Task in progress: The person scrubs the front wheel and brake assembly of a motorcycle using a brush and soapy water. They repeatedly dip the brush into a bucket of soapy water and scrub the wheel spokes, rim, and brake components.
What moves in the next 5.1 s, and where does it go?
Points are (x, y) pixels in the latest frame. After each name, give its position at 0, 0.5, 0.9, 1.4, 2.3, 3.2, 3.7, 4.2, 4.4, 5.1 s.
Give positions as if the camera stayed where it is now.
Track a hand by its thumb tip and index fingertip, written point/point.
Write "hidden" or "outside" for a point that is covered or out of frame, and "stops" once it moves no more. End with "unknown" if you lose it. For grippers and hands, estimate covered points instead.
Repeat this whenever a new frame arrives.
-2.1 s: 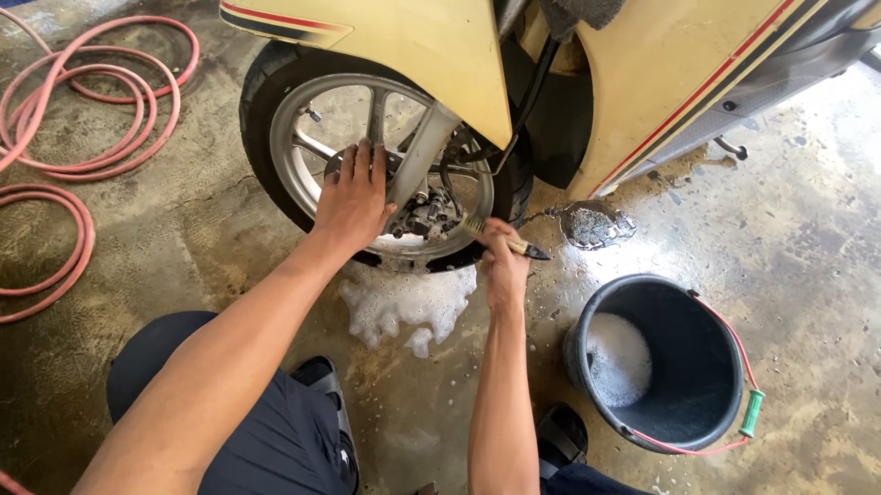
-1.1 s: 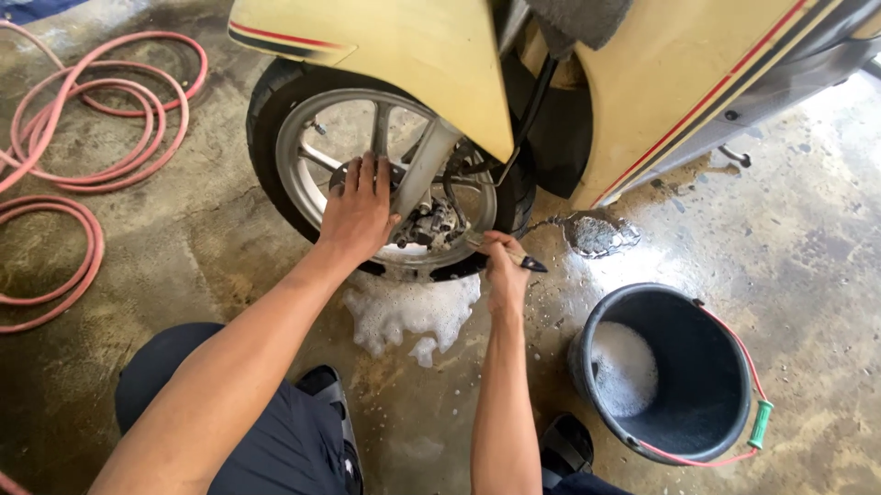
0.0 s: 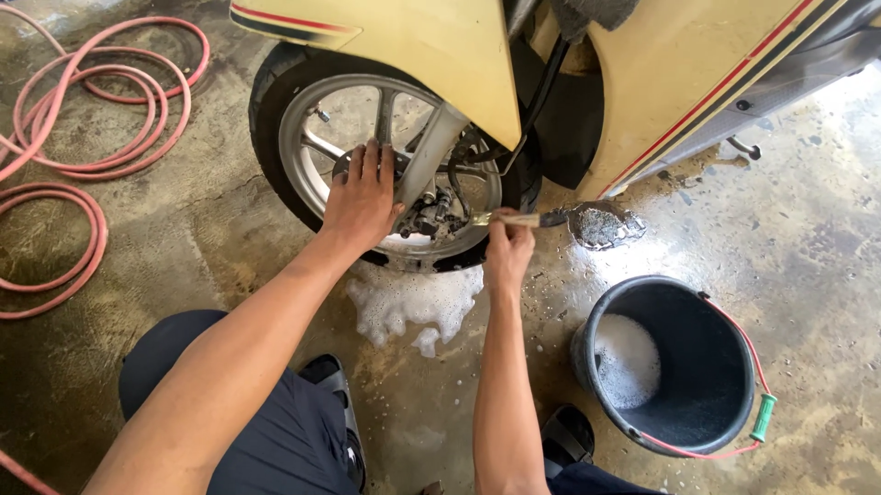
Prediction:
wooden paintbrush with black tip: (512, 220) (513, 228) (504, 225) (502, 231) (508, 240) (497, 240) (489, 250) (496, 242) stops
right hand: (499, 218)/(493, 215) (493, 226)/(491, 220) (483, 223)/(482, 212) (486, 224)/(487, 214) (489, 232)/(493, 223) (490, 231)/(489, 224) (485, 238)/(481, 234) (484, 228)/(484, 225) (490, 230)/(489, 231) (482, 232)/(482, 220)

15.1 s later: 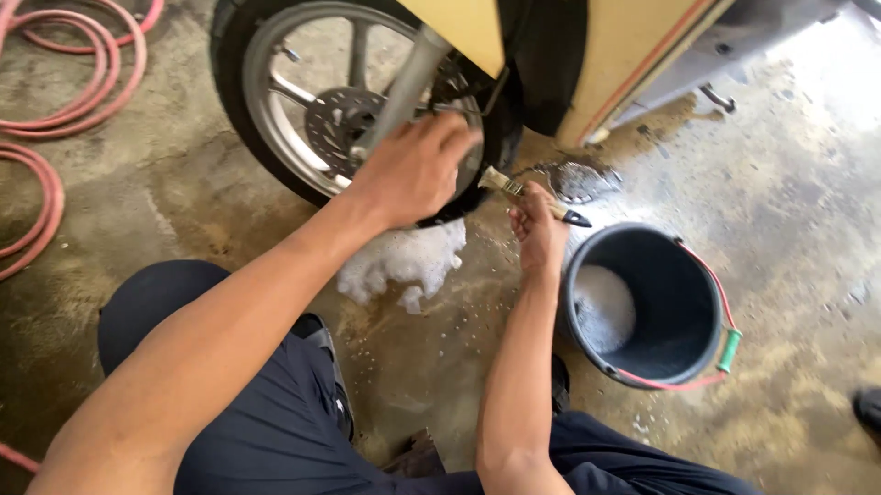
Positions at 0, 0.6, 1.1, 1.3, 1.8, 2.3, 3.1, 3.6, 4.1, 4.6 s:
wooden paintbrush with black tip: (533, 198) (629, 308) (587, 304) (614, 299) (543, 214) (456, 212) (428, 226) (437, 218) (440, 215) (427, 211)
left hand: (454, 165)/(472, 136) (532, 292)/(557, 281) (530, 296)/(552, 281) (528, 285)/(550, 267) (449, 229)/(467, 198) (355, 180)/(361, 129) (346, 159)/(371, 105) (339, 157)/(367, 102) stops
right hand: (533, 189)/(533, 187) (623, 303)/(625, 298) (573, 314)/(572, 306) (607, 299)/(623, 306) (542, 212)/(544, 199) (446, 219)/(444, 197) (423, 221)/(408, 211) (431, 214)/(418, 199) (434, 210)/(419, 199) (426, 215)/(408, 202)

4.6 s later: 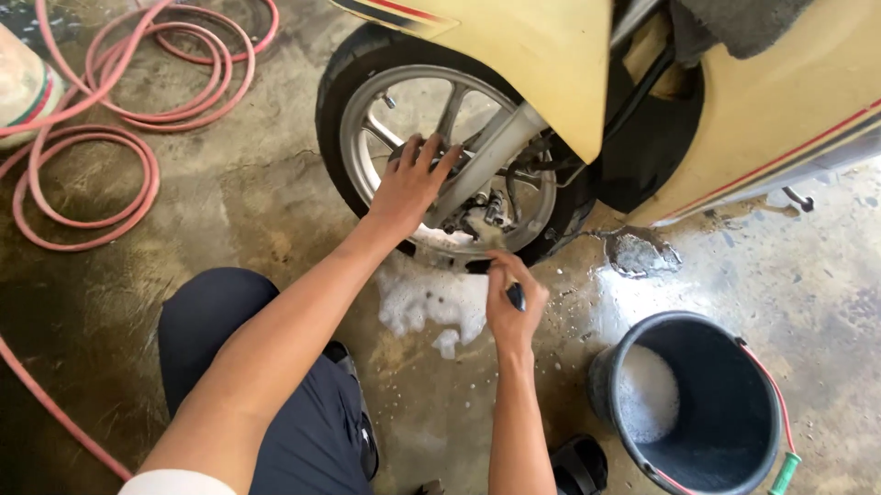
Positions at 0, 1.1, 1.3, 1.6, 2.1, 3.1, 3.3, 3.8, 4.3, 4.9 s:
wooden paintbrush with black tip: (501, 264) (486, 268) (498, 270) (466, 268) (468, 263) (480, 263) (474, 261) (470, 261) (464, 264) (472, 270)
right hand: (499, 267)/(484, 252) (481, 266)/(467, 253) (495, 273)/(480, 263) (465, 272)/(447, 258) (463, 269)/(449, 255) (475, 263)/(463, 251) (468, 263)/(456, 257) (465, 267)/(452, 261) (462, 271)/(449, 261) (463, 263)/(459, 249)

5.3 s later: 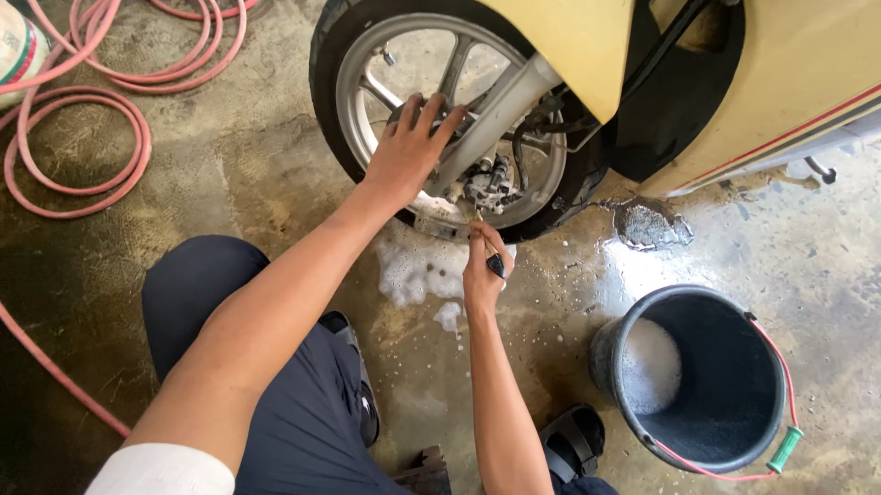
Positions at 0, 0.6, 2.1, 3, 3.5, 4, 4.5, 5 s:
wooden paintbrush with black tip: (486, 238) (468, 242) (465, 243) (479, 239) (470, 241) stops
left hand: (430, 154)/(463, 105) (408, 157)/(460, 106) (426, 157)/(464, 107) (409, 155)/(453, 104) stops
right hand: (476, 235)/(471, 222) (457, 242)/(453, 230) (450, 240)/(444, 231) (483, 241)/(479, 220) (471, 245)/(469, 232) (469, 244)/(461, 232) stops

